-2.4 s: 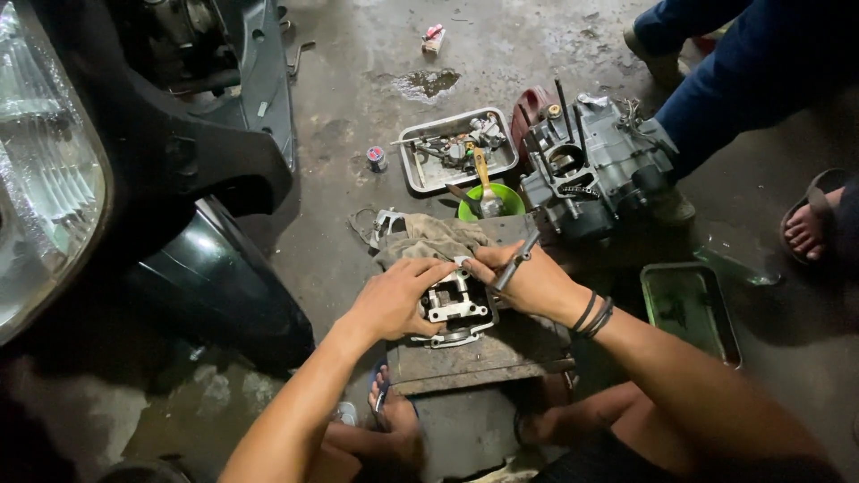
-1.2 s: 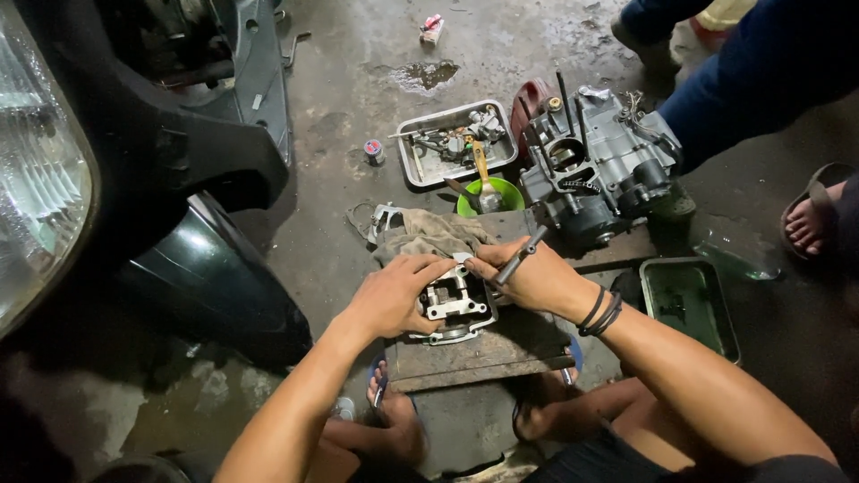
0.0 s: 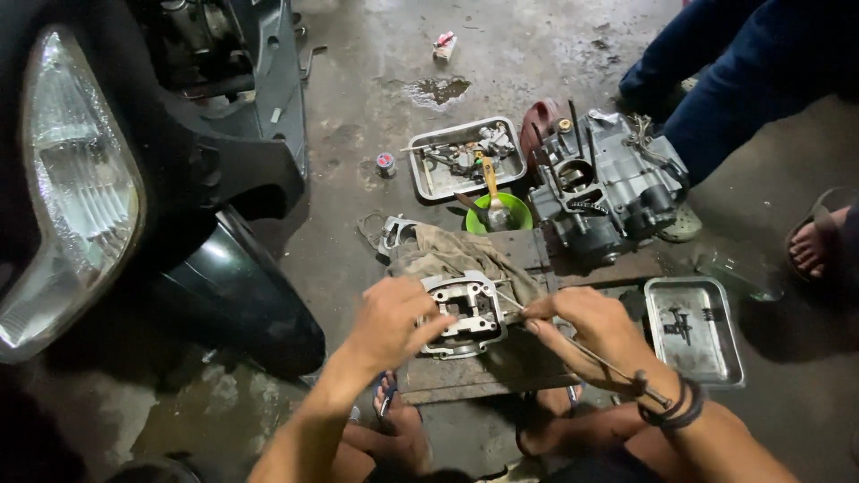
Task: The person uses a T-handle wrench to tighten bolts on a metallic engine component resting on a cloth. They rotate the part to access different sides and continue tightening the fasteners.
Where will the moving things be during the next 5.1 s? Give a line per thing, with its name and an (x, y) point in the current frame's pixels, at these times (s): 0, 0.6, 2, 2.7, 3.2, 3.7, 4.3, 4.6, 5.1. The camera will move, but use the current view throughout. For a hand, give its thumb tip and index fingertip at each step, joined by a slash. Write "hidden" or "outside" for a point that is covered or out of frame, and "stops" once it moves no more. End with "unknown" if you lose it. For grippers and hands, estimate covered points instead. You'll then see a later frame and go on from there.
metal T-handle wrench: (591, 354) (583, 348) (580, 327) (558, 273) (567, 278) (551, 263) (567, 270) (580, 279) (562, 280)
left hand: (454, 316)/(429, 321) (484, 330)/(484, 325) (429, 314)/(432, 264) (427, 273)/(434, 264) (456, 287)/(448, 258) (459, 339)/(461, 273) (466, 339)/(466, 288) (476, 355)/(475, 316) (457, 353)/(466, 319)
right hand: (531, 325)/(529, 325) (516, 343)/(516, 341) (529, 315)/(529, 306) (516, 257)/(517, 254) (515, 270)/(522, 269) (522, 239)/(517, 228) (527, 253)/(512, 255) (528, 269)/(525, 260) (527, 267)/(526, 253)

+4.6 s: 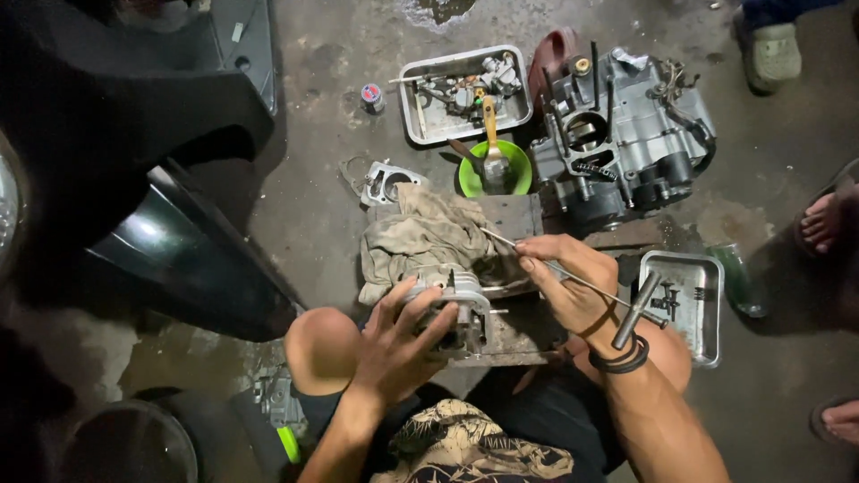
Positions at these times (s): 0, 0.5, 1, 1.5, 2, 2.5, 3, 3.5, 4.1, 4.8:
metal T-handle wrench: (584, 282) (563, 279) (575, 279) (563, 269) (558, 280) (558, 282) (558, 288) (560, 287) (555, 297) (528, 305)
silver engine cylinder head: (450, 317) (450, 313) (452, 312) (443, 304) (441, 298) (443, 293) stops
left hand: (457, 341)/(457, 308) (436, 338)/(447, 312) (456, 344)/(439, 316) (448, 329)/(430, 293) (442, 319)/(427, 283) (440, 310)/(422, 271) (447, 318)/(412, 260) (435, 309)/(404, 259) stops
right hand: (524, 262)/(522, 251) (524, 257)/(524, 242) (530, 251)/(521, 244) (525, 252)/(520, 244) (517, 258)/(516, 251) (513, 270)/(516, 272) (522, 260)/(518, 255) (528, 258)/(526, 247) (519, 271)/(516, 261) (491, 296)/(502, 298)

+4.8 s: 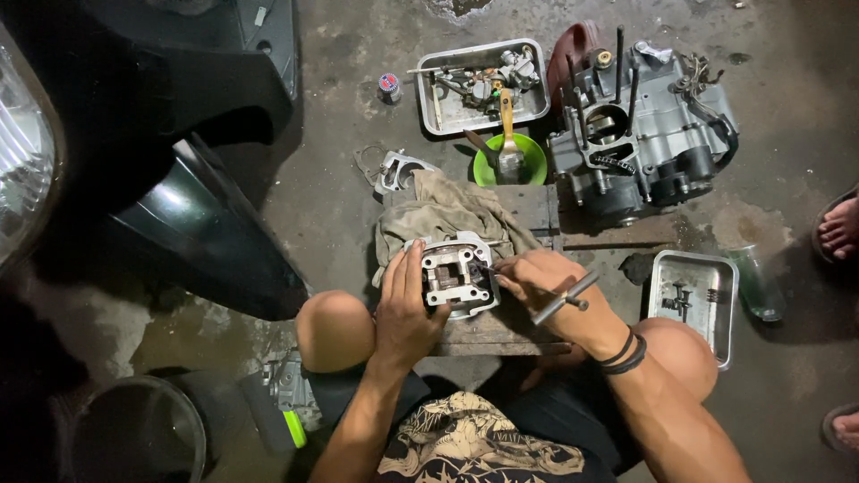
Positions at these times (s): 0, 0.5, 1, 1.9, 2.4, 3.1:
metal T-handle wrench: (540, 288) (529, 296) (524, 296) (537, 294) (521, 306) (548, 302)
right hand: (503, 278)/(513, 281) (510, 296)/(510, 285) (503, 287)/(506, 285) (509, 284)/(512, 287) (496, 289)/(505, 290) (507, 282)/(510, 282)

